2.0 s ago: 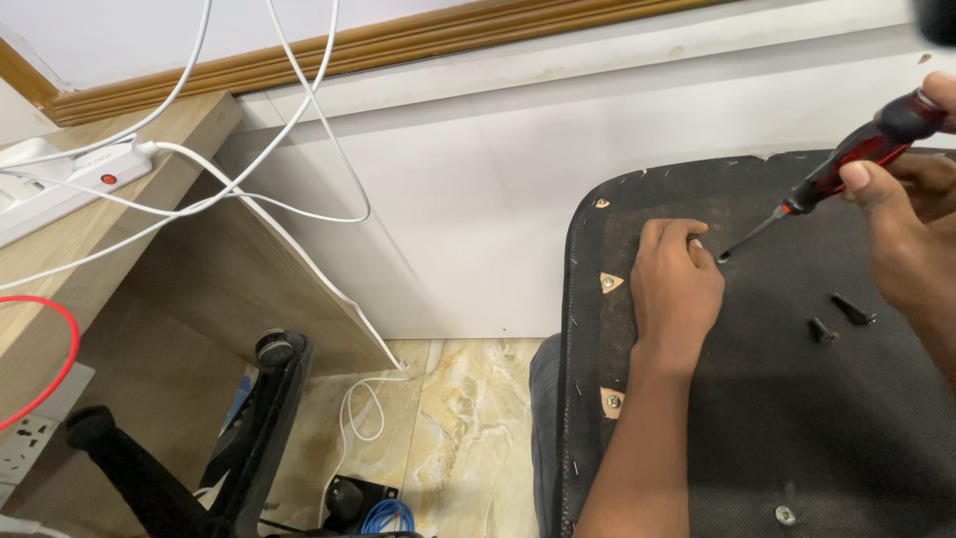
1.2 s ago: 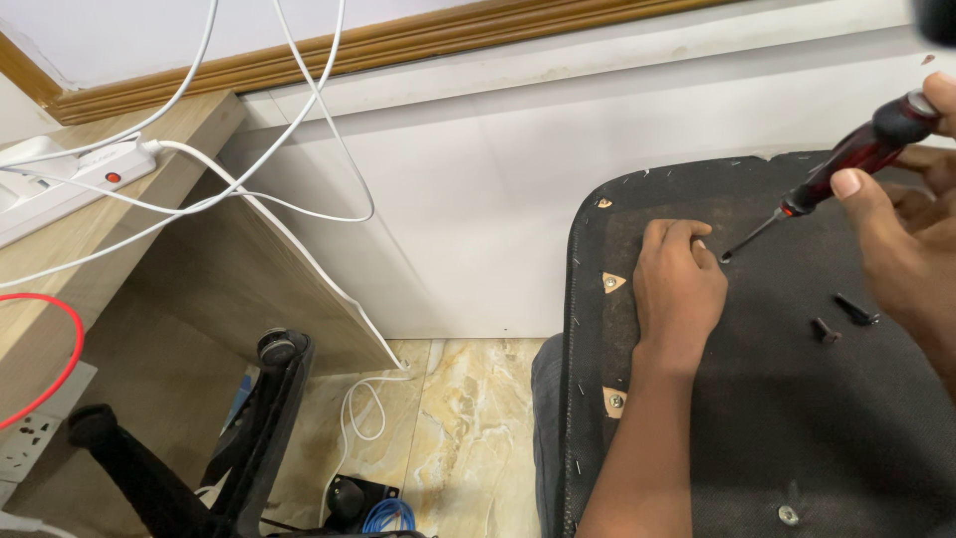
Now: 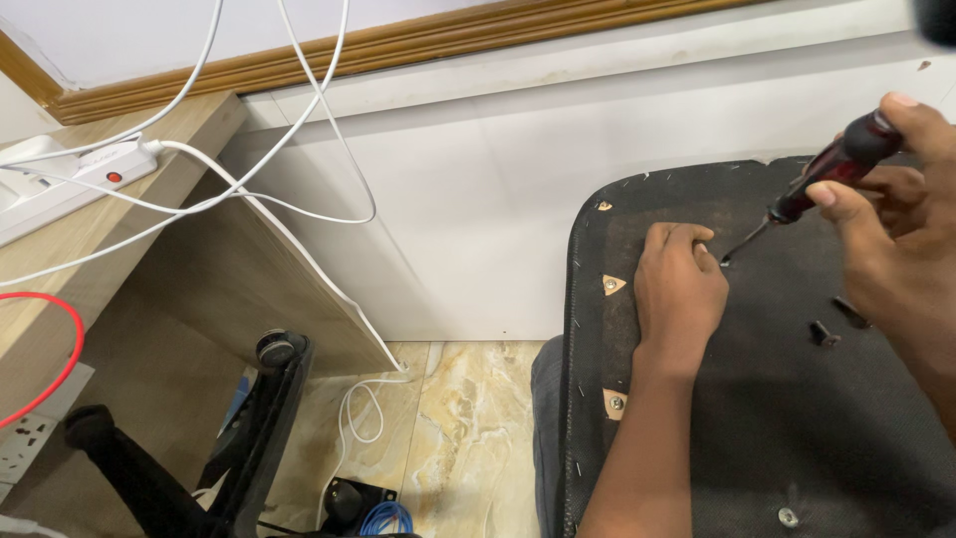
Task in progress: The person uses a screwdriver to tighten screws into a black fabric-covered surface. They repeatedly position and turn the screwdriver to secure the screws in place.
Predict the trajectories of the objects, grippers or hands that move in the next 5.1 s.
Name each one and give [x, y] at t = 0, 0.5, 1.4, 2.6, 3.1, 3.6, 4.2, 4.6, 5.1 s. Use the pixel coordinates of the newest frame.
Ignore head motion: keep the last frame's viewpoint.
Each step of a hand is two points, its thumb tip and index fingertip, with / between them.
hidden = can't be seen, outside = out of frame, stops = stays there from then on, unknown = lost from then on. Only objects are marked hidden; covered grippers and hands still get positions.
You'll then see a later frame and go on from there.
red and black screwdriver: [822, 176] [814, 181] [842, 170] [778, 179] [813, 165] [798, 165] [781, 165] [789, 177] [831, 197]
left hand: [700, 250]/[704, 237] [701, 253]/[706, 241] [702, 252]/[707, 241] [723, 255]/[723, 250] [727, 259]/[725, 259] [718, 265]/[711, 266] [722, 263]/[713, 267] [723, 266]/[716, 265] [726, 270]/[718, 277]
right hand: [829, 194]/[878, 112] [794, 186]/[855, 109] [834, 176]/[897, 102] [783, 202]/[815, 128] [804, 169]/[881, 101] [792, 177]/[846, 89] [762, 168]/[796, 108] [764, 173]/[814, 132] [948, 121]/[886, 155]

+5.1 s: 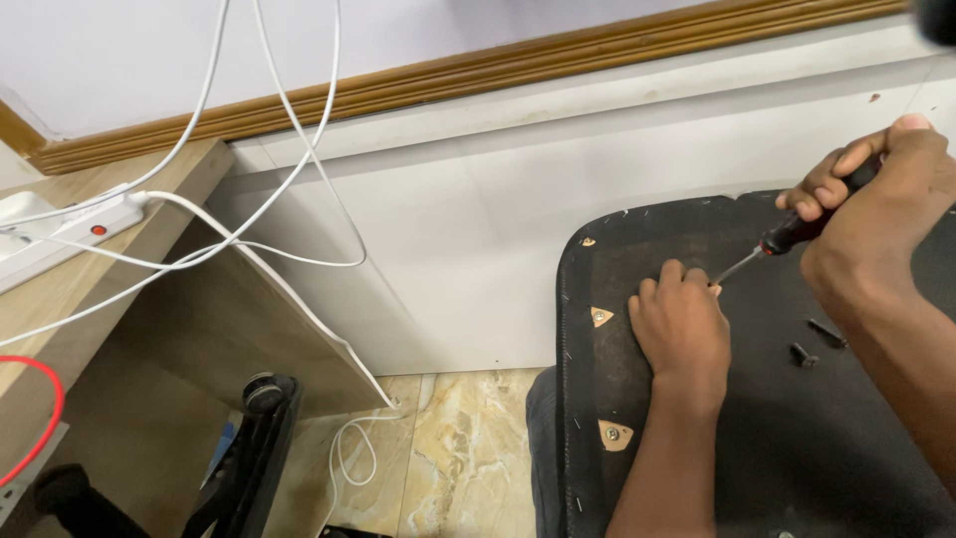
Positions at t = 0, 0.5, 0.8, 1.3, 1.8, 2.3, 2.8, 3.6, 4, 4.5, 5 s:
red and black screwdriver: [807, 218] [817, 214] [791, 223] [762, 225] [750, 218] [770, 200] [726, 198] [744, 202] [773, 190] [750, 191] [755, 196]
right hand: [910, 145]/[856, 178] [924, 60]/[880, 153] [820, 88]/[824, 177] [818, 73]/[804, 159] [755, 178]/[781, 144] [740, 203]/[787, 128] [720, 219]/[713, 142] [724, 229]/[753, 141] [749, 202]/[824, 133] [742, 216]/[755, 125] [727, 211]/[793, 133]

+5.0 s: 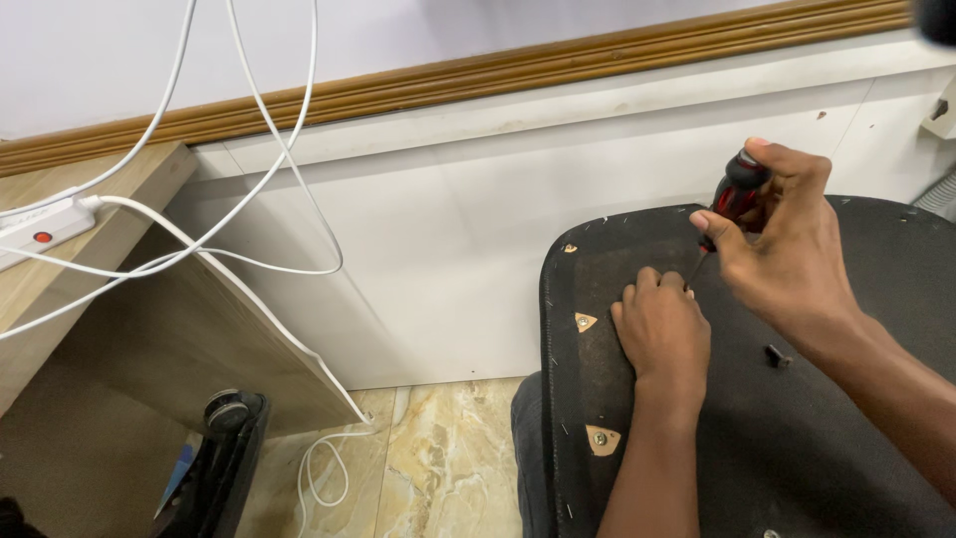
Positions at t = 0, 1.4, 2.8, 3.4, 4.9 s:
red and black screwdriver: [730, 200] [749, 185] [767, 191] [766, 193] [739, 205]
left hand: [689, 293]/[680, 292] [692, 291]/[684, 290] [690, 288]/[684, 275] [688, 289]/[683, 275] [735, 239]/[721, 226]
right hand: [705, 214]/[765, 140] [742, 201]/[794, 138] [764, 200]/[829, 139] [746, 206]/[811, 132] [764, 226]/[787, 159]

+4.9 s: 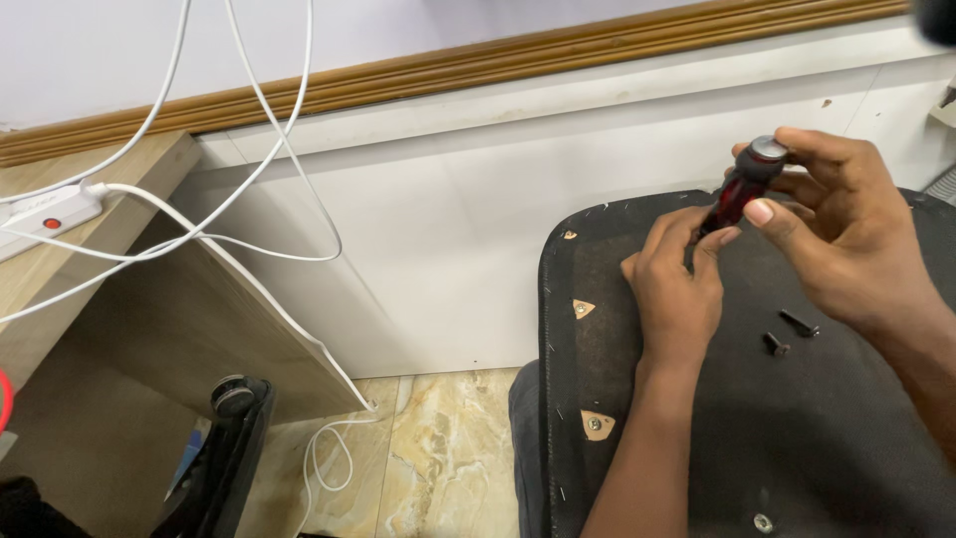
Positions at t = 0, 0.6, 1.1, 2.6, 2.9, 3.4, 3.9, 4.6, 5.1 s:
red and black screwdriver: [735, 194] [701, 186] [723, 162] [736, 177] [756, 170] [724, 168] [728, 180] [726, 189] [734, 194]
left hand: [731, 229]/[717, 217] [707, 220]/[686, 192] [717, 206]/[701, 197] [742, 221]/[712, 193] [732, 213]/[729, 189] [716, 212]/[703, 186] [723, 222]/[710, 191] [727, 231]/[704, 202] [726, 231]/[711, 191]
right hand: [759, 215]/[782, 146] [714, 206]/[708, 126] [708, 176]/[716, 139] [732, 192]/[744, 133] [736, 185]/[757, 109] [722, 184]/[729, 124] [726, 194]/[736, 144] [719, 202]/[730, 138] [717, 218]/[733, 155]

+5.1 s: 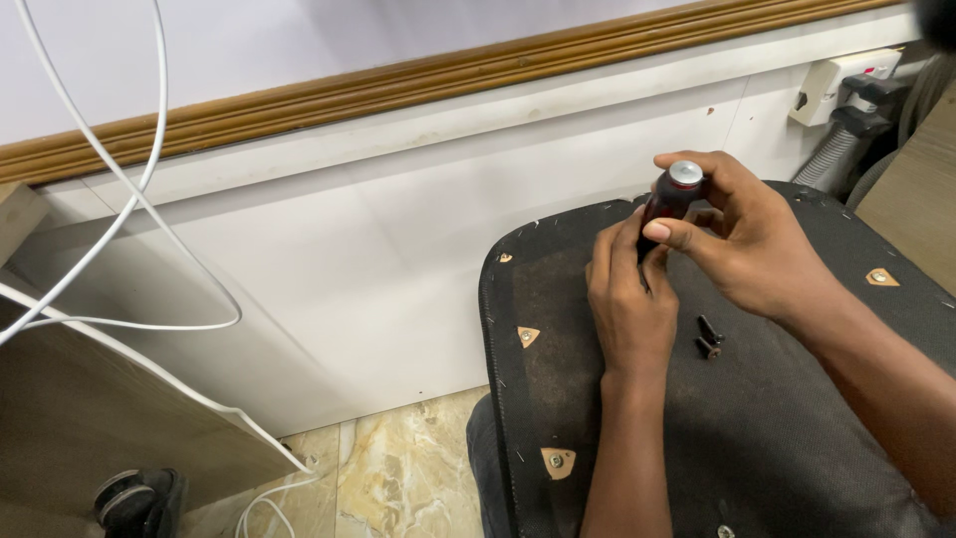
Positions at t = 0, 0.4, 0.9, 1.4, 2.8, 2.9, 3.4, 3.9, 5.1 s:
right hand: [655, 234]/[660, 170] [660, 233]/[654, 170] [658, 225]/[658, 164] [658, 228]/[654, 167] [665, 232]/[650, 162] [665, 225]/[664, 160] [658, 235]/[659, 161] [660, 234]/[640, 163] [664, 228]/[666, 161]

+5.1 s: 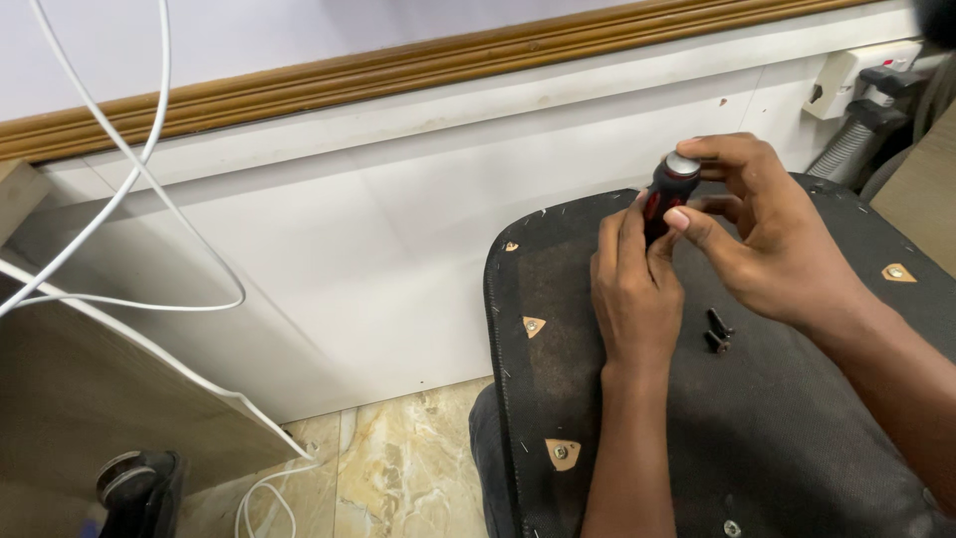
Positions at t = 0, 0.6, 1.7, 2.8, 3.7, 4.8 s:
right hand: [677, 219]/[682, 150] [659, 204]/[683, 137] [676, 210]/[657, 160] [665, 215]/[673, 147] [677, 210]/[659, 147] [649, 215]/[639, 145]

